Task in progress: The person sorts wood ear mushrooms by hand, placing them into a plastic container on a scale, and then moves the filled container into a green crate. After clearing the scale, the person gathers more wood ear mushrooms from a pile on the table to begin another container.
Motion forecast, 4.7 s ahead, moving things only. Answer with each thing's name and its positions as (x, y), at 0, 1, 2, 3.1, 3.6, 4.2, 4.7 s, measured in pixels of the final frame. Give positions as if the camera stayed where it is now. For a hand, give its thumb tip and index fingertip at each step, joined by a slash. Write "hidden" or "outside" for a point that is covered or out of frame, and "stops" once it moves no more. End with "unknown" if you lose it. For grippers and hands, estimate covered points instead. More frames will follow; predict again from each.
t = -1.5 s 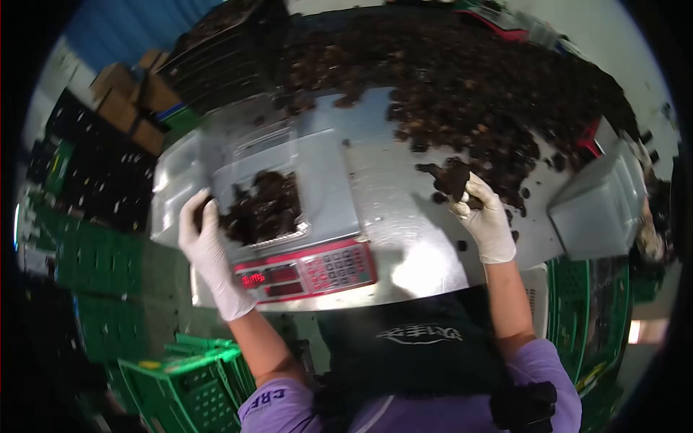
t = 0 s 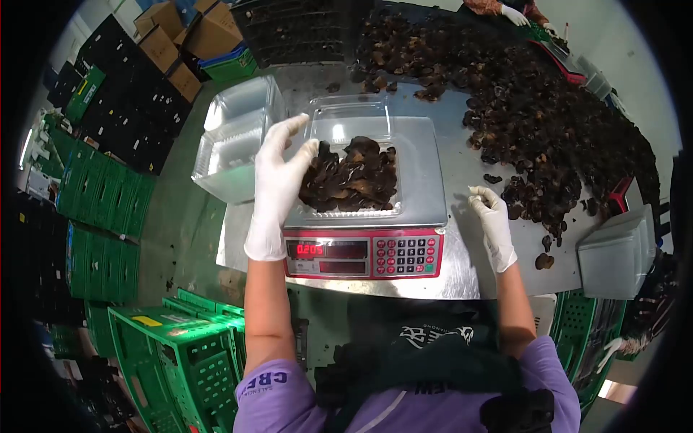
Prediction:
clear plastic clamshell container: (349, 165) (349, 165) (348, 164) (353, 182) (264, 232) (196, 371) (191, 348)
left hand: (314, 144)/(305, 119) (220, 133)/(218, 131) (242, 129)/(235, 126) (313, 211)/(310, 206) (238, 314)/(215, 284) (193, 396)/(194, 393) (215, 370)/(177, 352)
right hand: (471, 199)/(469, 191) (421, 235)/(424, 192) (398, 223)/(395, 192) (402, 204)/(400, 199) (309, 268)/(316, 251) (277, 287)/(273, 287) (337, 251)/(333, 251)

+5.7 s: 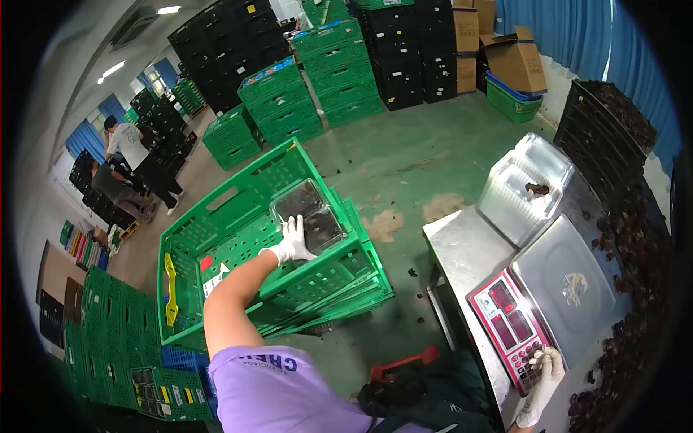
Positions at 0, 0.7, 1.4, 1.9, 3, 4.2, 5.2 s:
clear plastic clamshell container: (531, 181) (531, 181) (536, 174) (580, 260) (579, 299) stops
brown wood ear mushroom piece: (537, 189) (537, 189) (537, 189) (585, 254) (583, 304) stops
left hand: (318, 261)/(296, 215) (313, 186)/(303, 152) (499, 178)/(509, 172) (555, 275)/(568, 270) (561, 429)/(572, 425) (564, 418)/(573, 415) (561, 410)/(568, 406)
right hand: (547, 355)/(545, 350) (556, 376)/(556, 371) outside outside unknown

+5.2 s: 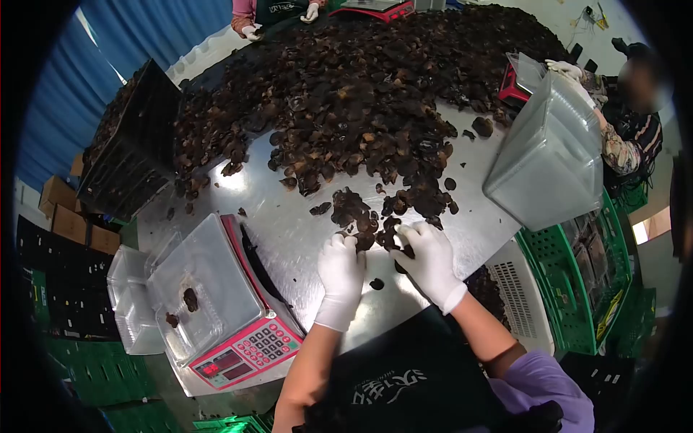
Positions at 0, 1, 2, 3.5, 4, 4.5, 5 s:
handful of wood ear mushrooms: hidden hidden hidden (486, 233) (460, 230) (482, 223) (454, 215)
left hand: (359, 253)/(353, 245) (357, 258)/(351, 251) (326, 280)/(330, 261) (402, 261)/(400, 253) (332, 262)/(326, 261) (422, 226)/(422, 222) (311, 282)/(312, 274)
right hand: (396, 254)/(400, 232) (382, 241)/(383, 225) (460, 261)/(459, 252) (491, 216)/(479, 218) (456, 206)/(455, 206) (488, 216)/(487, 207) (452, 194)/(451, 193)

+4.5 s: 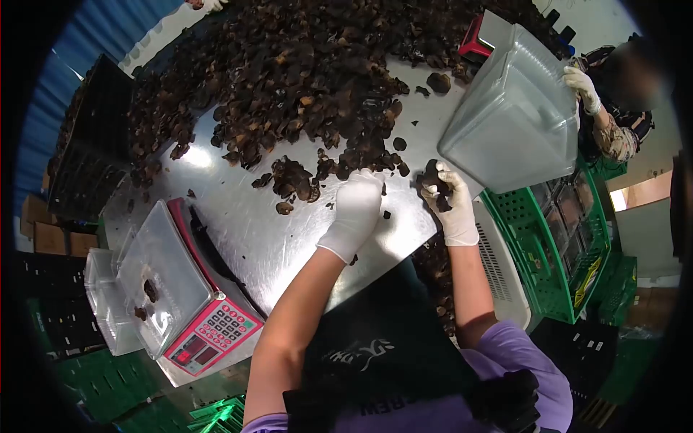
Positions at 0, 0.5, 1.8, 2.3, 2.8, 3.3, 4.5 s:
handful of wood ear mushrooms: (435, 186) (404, 178) (160, 306) stops
left hand: (370, 191)/(370, 186) (242, 263)/(239, 255) (149, 345)/(133, 327) (294, 238)/(286, 216) (302, 207)/(292, 195) (388, 263)/(387, 248) (270, 214)/(275, 215)
right hand: (442, 179)/(440, 169) (399, 155)/(399, 154) (276, 185)/(278, 140) (318, 242)/(319, 198) (319, 236)/(313, 205) (459, 241)/(461, 235) (291, 168)/(296, 161)

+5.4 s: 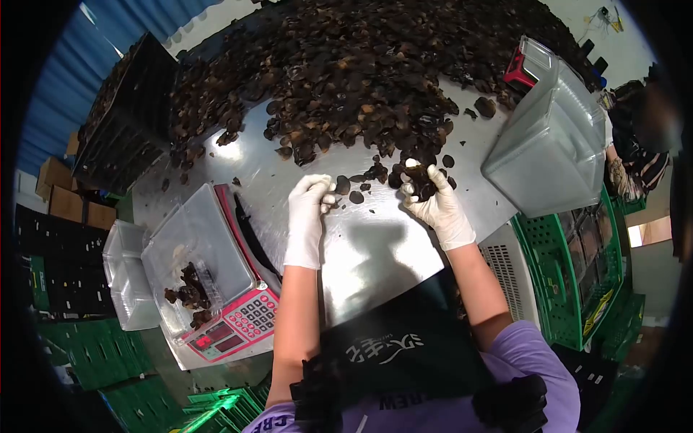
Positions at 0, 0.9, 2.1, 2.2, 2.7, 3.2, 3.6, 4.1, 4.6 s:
handful of wood ear mushrooms: (420, 182) (403, 197) hidden hidden hidden hidden hidden hidden hidden
left hand: (326, 178)/(328, 178) (307, 230)/(319, 215) (151, 334)/(139, 321) (176, 375)/(158, 363) outside (347, 213)/(312, 186) (328, 208)/(290, 196) (331, 211)/(293, 194) (324, 208)/(285, 196)
right hand: (431, 164)/(411, 163) (389, 193)/(389, 195) (233, 255)/(218, 223) (292, 236)/(282, 209) (370, 196)/(368, 190) (487, 246)/(493, 227) (341, 201)/(342, 168) (367, 79)/(381, 64) (357, 138)/(355, 108)

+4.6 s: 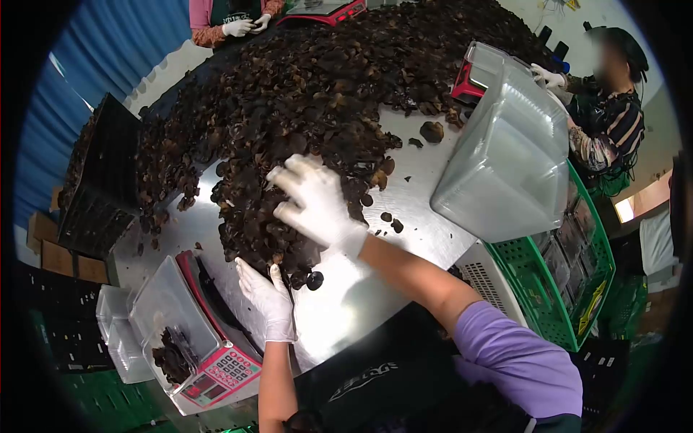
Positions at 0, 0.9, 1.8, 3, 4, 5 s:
left hand: (275, 267)/(238, 260) (275, 266)/(238, 262) (315, 312)/(273, 296) (294, 319)/(295, 300) (329, 310)/(325, 300) (295, 282)/(281, 285)
right hand: (284, 206)/(277, 175) (463, 278)/(467, 275) (475, 295)/(475, 283) (387, 283)/(385, 271) (331, 223)/(331, 210) (338, 253)/(327, 232)

